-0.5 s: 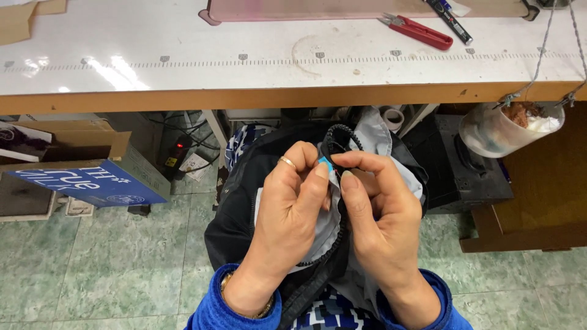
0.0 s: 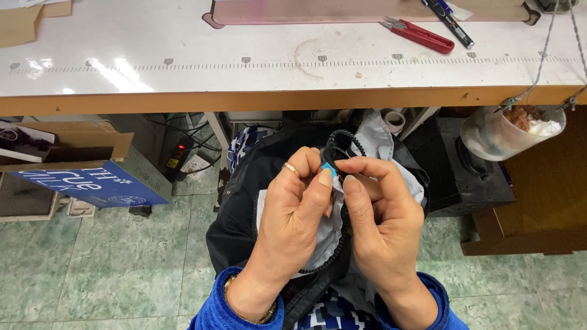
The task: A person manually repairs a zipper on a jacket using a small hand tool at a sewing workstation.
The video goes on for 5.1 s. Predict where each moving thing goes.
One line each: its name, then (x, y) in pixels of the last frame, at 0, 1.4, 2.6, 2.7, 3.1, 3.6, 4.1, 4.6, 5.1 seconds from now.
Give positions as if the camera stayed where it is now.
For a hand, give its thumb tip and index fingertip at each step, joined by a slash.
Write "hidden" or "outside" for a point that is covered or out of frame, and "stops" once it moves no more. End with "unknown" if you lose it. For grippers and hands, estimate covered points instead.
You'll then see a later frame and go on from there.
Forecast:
blue-handled seam ripper: hidden hidden (375, 186) (374, 187) (378, 186) (380, 196) (389, 218) (383, 218) (383, 222)
left hand: (328, 172)/(320, 190) (326, 175)/(324, 193) (325, 174)/(319, 187) (337, 179)/(321, 185) (327, 182)/(321, 190) (335, 172)/(325, 192) (334, 168)/(326, 191) (333, 174)/(326, 194) (334, 176)/(328, 194)
right hand: (352, 182)/(344, 170) (352, 186)/(347, 170) (341, 180)/(345, 179) (345, 181)/(345, 178) (352, 178)/(353, 180) (354, 174)/(353, 166) (357, 185)/(343, 163) (355, 185)/(344, 167) (356, 187)/(346, 169)

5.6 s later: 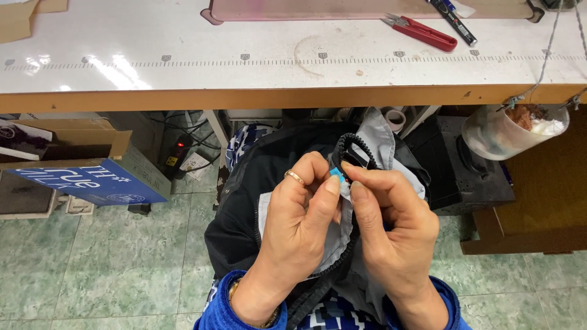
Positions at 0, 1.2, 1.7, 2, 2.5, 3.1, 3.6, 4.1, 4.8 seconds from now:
blue-handled seam ripper: hidden hidden hidden hidden hidden (374, 180) (373, 180) (372, 180) (374, 215)
left hand: (334, 179)/(330, 197) (323, 173)/(315, 203) (323, 175)/(313, 204) (323, 175)/(313, 205) (324, 177)/(314, 207) (324, 175)/(321, 184) (321, 177)/(320, 186) (332, 173)/(322, 192) (319, 164)/(318, 184)
right hand: (358, 190)/(350, 173) (349, 188)/(340, 166) (348, 187)/(336, 170) (346, 187)/(334, 173) (343, 179)/(333, 178) (339, 179)/(342, 172) (342, 173)/(342, 174) (344, 172)/(343, 172) (340, 187)/(328, 159)

